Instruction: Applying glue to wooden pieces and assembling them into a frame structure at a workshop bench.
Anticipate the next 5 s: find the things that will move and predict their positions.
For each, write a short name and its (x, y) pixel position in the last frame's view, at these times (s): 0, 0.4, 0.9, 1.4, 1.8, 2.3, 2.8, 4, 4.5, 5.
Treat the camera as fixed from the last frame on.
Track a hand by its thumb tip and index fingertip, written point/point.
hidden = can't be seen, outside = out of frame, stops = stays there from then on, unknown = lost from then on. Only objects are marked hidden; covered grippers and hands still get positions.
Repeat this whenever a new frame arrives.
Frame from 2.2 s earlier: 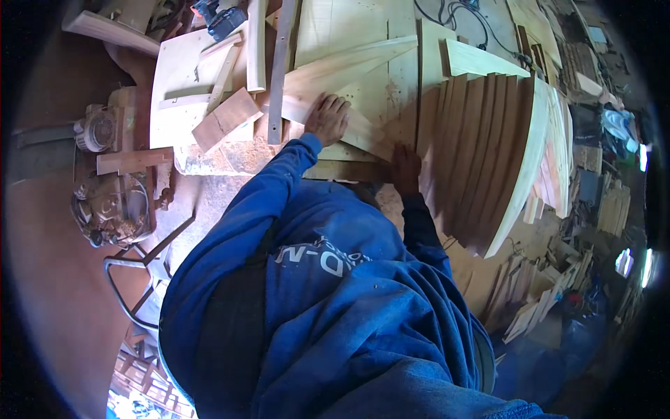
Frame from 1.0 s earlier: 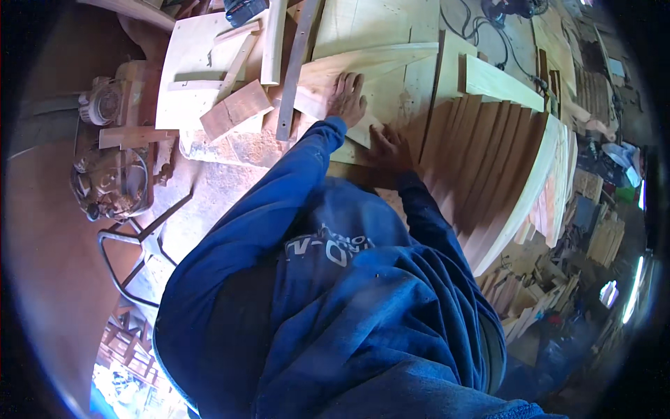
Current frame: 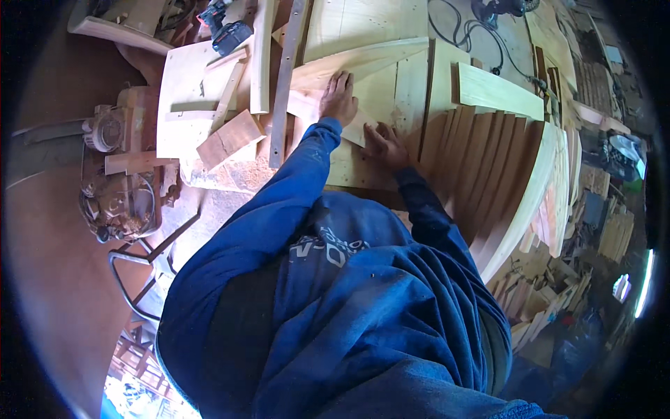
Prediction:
V-shaped wooden frame assembly: (329, 80) (329, 77) (328, 74) (329, 68) (330, 62) (331, 54) (333, 44) (334, 31) (333, 27) (332, 22)
left hand: (353, 97)/(349, 74) (353, 93)/(350, 70) (355, 90)/(351, 67) (356, 83)/(353, 60) (357, 76)/(353, 54) (357, 68)/(353, 46) (357, 60)/(353, 39) (357, 40)/(352, 20) (358, 37)/(354, 18) (358, 32)/(354, 15)
right hand: (363, 150)/(367, 124) (365, 148)/(367, 120) (368, 142)/(368, 116) (367, 136)/(369, 109) (368, 129)/(370, 104) (373, 116)/(368, 94) (368, 109)/(370, 86) (368, 89)/(370, 64) (371, 86)/(371, 60) (372, 81)/(373, 55)

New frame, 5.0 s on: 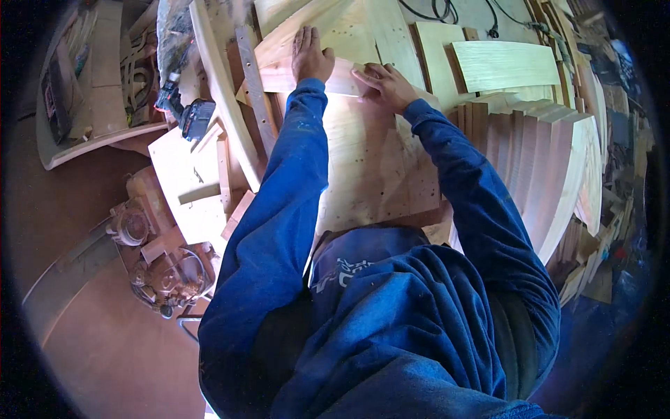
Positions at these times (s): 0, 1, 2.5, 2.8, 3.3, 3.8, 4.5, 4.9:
V-shaped wooden frame assembly: (292, 50) (294, 40) (292, 193) (294, 180) (341, 145) (343, 164) (335, 169) (333, 161)
left hand: (326, 48)/(313, 28) (336, 30)/(314, 12) (307, 228)/(310, 209) (298, 233)/(301, 217) (361, 191)/(358, 178) (356, 205)/(360, 214) (376, 205)/(373, 188) (369, 197)/(370, 181)
right hand: (363, 99)/(352, 70) (357, 77)/(348, 50) (457, 184)/(443, 170) (398, 139)/(403, 120) (371, 107)/(396, 97) (371, 118)/(381, 107) (368, 119)/(372, 110) (364, 105)/(373, 104)

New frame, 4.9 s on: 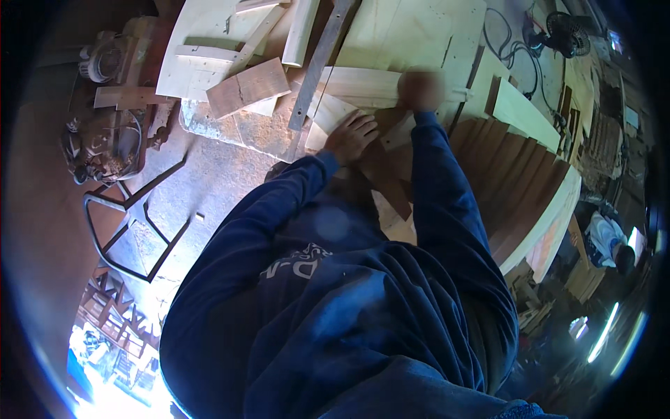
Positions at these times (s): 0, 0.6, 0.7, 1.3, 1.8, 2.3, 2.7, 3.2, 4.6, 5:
V-shaped wooden frame assembly: (354, 94) (366, 60) (370, 56) (377, 34) (379, 22) (382, 17) (384, 10) (389, 4) (392, 3) (392, 10)
left hand: (367, 143)/(376, 130) (382, 104)/(385, 95) (385, 99)/(387, 90) (396, 73)/(396, 67) (402, 60)/(401, 53) (406, 51)/(405, 45) (409, 43)/(407, 38) (413, 35)/(410, 32) (421, 32)/(416, 28) (415, 43)/(411, 37)
right hand: (410, 70)/(416, 75) (416, 36)/(421, 42) (417, 33)/(422, 37) (423, 15)/(427, 20) (425, 5)/(430, 12) outside/(432, 5) outside outside (435, 21)/outside (430, 29)/outside

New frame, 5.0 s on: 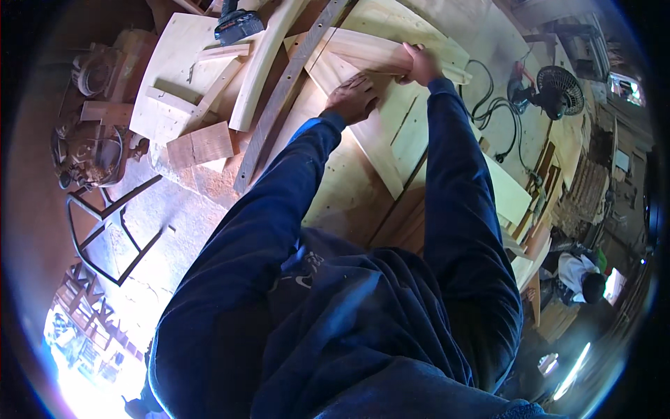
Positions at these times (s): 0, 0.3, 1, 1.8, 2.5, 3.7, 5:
V-shaped wooden frame assembly: (360, 61) (352, 72) (341, 94) (333, 113) (308, 149) (318, 295) (307, 164)
left hand: (376, 102)/(374, 94) (370, 115)/(366, 107) (356, 139)/(353, 131) (344, 162)/(342, 152) (324, 199)/(322, 182) (267, 260)/(259, 255) (312, 208)/(315, 191)
right hand: (400, 83)/(404, 41) (394, 90)/(397, 51) (383, 112)/(390, 69) (374, 130)/(380, 89) (363, 164)/(361, 130) (347, 322)/(355, 313) (313, 242)/(317, 226)

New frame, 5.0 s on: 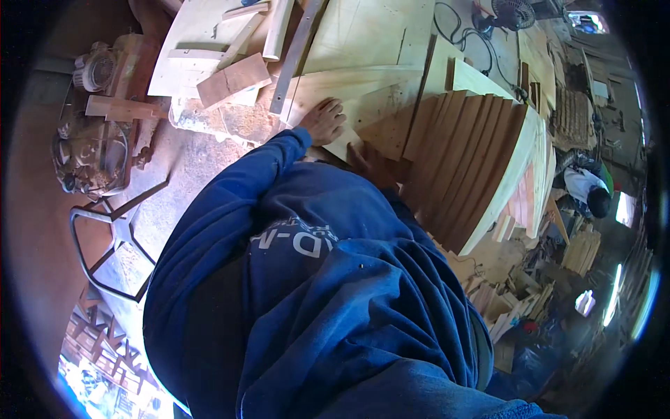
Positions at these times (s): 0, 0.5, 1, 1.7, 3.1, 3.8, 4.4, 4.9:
V-shaped wooden frame assembly: (331, 90) (333, 79) (338, 62) (344, 48) (343, 43) (344, 36) (347, 26) (350, 19)
left hand: (342, 132)/(341, 117) (341, 112)/(340, 107) (344, 93)/(344, 87) (348, 74)/(349, 69) (351, 66)/(351, 63) (354, 58)/(350, 58) (356, 48)/(354, 48) (357, 40)/(357, 40)
right hand: (350, 164)/(351, 146) (352, 156)/(350, 133) (359, 134)/(357, 114) (365, 120)/(362, 95) (352, 57)/(379, 46) (354, 55)/(378, 40) (356, 43)/(382, 33) (359, 36)/(382, 26)

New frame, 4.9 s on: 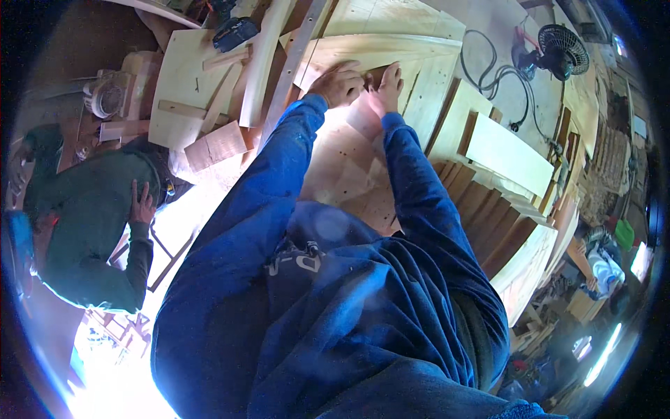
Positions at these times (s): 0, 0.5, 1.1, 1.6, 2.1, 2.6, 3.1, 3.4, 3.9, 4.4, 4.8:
V-shaped wooden frame assembly: (352, 57) (355, 49) (358, 42) (359, 38) (362, 34) (363, 29) (375, 22) (383, 19) outside outside outside
left hand: (357, 88)/(357, 87) (360, 79)/(360, 78) (362, 72)/(364, 72) (364, 69)/(365, 68) (367, 63)/(366, 64) (368, 56)/(369, 55) (369, 47)/(371, 45) (376, 42)/(377, 41) (291, 186)/(291, 179) (265, 225)/(267, 225) (198, 221)/(199, 219)
right hand: (364, 75)/(395, 62) (366, 68)/(398, 54) (368, 63)/(399, 49) (370, 61)/(401, 45) (372, 56)/(402, 41) (374, 48)/(405, 36) (373, 53)/(401, 38) (370, 87)/(395, 55) (396, 50)/(424, 26) outside (361, 111)/(374, 99)

